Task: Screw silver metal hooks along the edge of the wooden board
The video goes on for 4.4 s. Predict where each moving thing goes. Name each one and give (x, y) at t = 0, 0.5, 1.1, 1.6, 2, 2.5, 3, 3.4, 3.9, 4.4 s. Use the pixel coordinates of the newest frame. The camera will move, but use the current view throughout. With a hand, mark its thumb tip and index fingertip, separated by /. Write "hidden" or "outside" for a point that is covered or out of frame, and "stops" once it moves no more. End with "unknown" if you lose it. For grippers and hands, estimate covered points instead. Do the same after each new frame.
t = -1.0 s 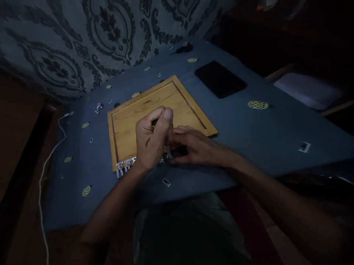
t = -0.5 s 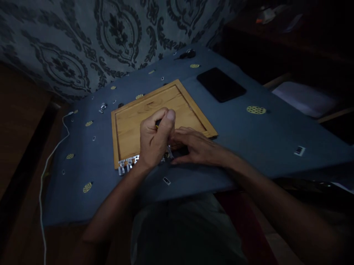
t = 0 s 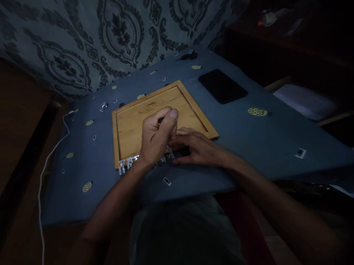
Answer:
yellow and black screwdriver: (163, 129) (157, 134) (148, 137) (154, 137) (152, 138) (150, 140) (150, 138) (156, 138) (160, 138) (158, 135)
left hand: (181, 103)/(165, 131) (170, 107)/(162, 131) (152, 105)/(154, 128) (157, 110)/(158, 130) (157, 111)/(158, 132) (152, 118)/(154, 135) (149, 117)/(155, 136) (155, 119)/(159, 138) (168, 119)/(169, 138) (167, 109)/(171, 124)

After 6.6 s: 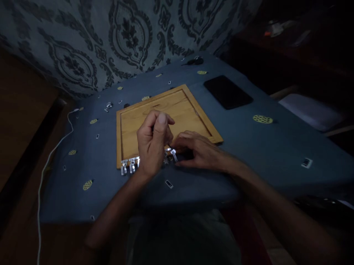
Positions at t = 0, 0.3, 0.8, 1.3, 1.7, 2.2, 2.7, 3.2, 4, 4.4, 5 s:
yellow and black screwdriver: (163, 138) (166, 138) (172, 137) (169, 139) (159, 135) (164, 135) (167, 136) (172, 135) (176, 137) (173, 132) (171, 137)
left hand: (164, 110)/(171, 126) (171, 114)/(176, 120) (184, 107)/(186, 118) (185, 106)/(182, 116) (163, 101)/(160, 115) (167, 106)/(168, 117) (174, 105)/(177, 117) (183, 103)/(190, 117) (198, 110)/(197, 115) (177, 96)/(187, 108) (172, 103)/(174, 117)

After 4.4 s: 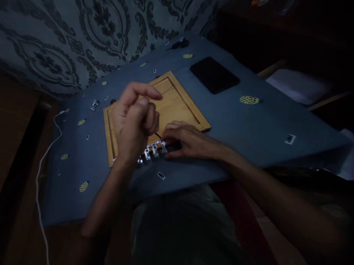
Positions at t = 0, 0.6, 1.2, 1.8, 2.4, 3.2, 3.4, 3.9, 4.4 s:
yellow and black screwdriver: (148, 126) (148, 131) (151, 131) (159, 129) (159, 129) (150, 130) (148, 129) (150, 129) (152, 129)
left hand: (147, 87)/(158, 99) (143, 96)/(150, 110) (148, 98)/(155, 111) (174, 99)/(175, 106) (171, 106)/(178, 109) (152, 101)/(156, 106) (148, 97)/(150, 104) (147, 96)/(152, 106) (150, 96)/(155, 107)

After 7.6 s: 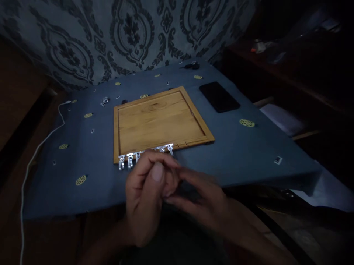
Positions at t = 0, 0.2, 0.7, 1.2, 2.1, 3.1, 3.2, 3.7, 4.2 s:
yellow and black screwdriver: (182, 172) (183, 178) (214, 163) (212, 163) (217, 143) (191, 128) (191, 128) (182, 130) (181, 132)
left hand: (157, 160)/(176, 169) (174, 172)/(175, 146) (169, 161)/(162, 146) (169, 160)/(162, 148) (176, 159)/(168, 149) (177, 159)/(170, 147) (177, 160)/(170, 147) (176, 159)/(169, 147) (174, 158)/(169, 148)
right hand: (162, 192)/(167, 191) (183, 183)/(183, 178) (203, 172)/(204, 166) (202, 172)/(203, 167) (204, 148)/(205, 151) (179, 133)/(181, 129) (179, 133)/(180, 129) (171, 137)/(173, 139) (170, 136)/(171, 138)

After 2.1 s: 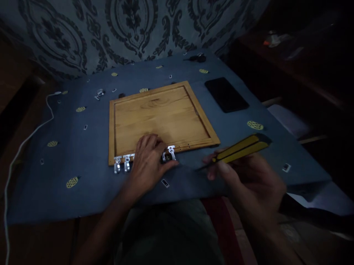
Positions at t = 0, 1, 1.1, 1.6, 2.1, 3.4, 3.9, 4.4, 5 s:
yellow and black screwdriver: (232, 153) (198, 131) (198, 130) (187, 132) (186, 134) (173, 133) (176, 133) (205, 124) (192, 137)
left hand: (177, 162)/(169, 151) (178, 162)/(171, 149) (178, 163)/(171, 149) (177, 161)/(170, 149) (175, 160)/(170, 150) (178, 161)/(173, 142) (177, 159)/(173, 145) (176, 160)/(169, 149) (176, 148)/(174, 137)
right hand: (216, 158)/(216, 159) (184, 136)/(186, 131) (183, 136)/(185, 131) (174, 139)/(176, 141) (173, 139)/(174, 140) (163, 90)/(177, 141) (184, 86)/(176, 138) (270, 62)/(210, 129) (230, 107)/(172, 120)

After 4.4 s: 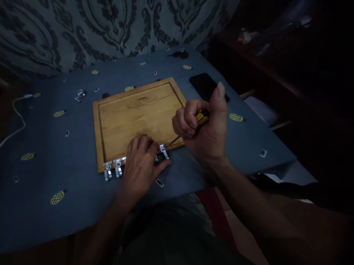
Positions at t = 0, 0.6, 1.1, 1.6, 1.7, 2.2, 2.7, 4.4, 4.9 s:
yellow and black screwdriver: (194, 123) (182, 137) (165, 138) (148, 139) (152, 139) (158, 142) (160, 144) hidden hidden
left hand: (169, 158)/(160, 148) (167, 148)/(164, 137) (167, 139)/(170, 131) (138, 143)/(141, 131) (140, 140)/(145, 131) (150, 144)/(154, 135) (155, 146)/(155, 139) unknown
right hand: (252, 58)/(199, 127) (217, 106)/(160, 120) (209, 133)/(160, 107) (163, 163)/(162, 145) stops

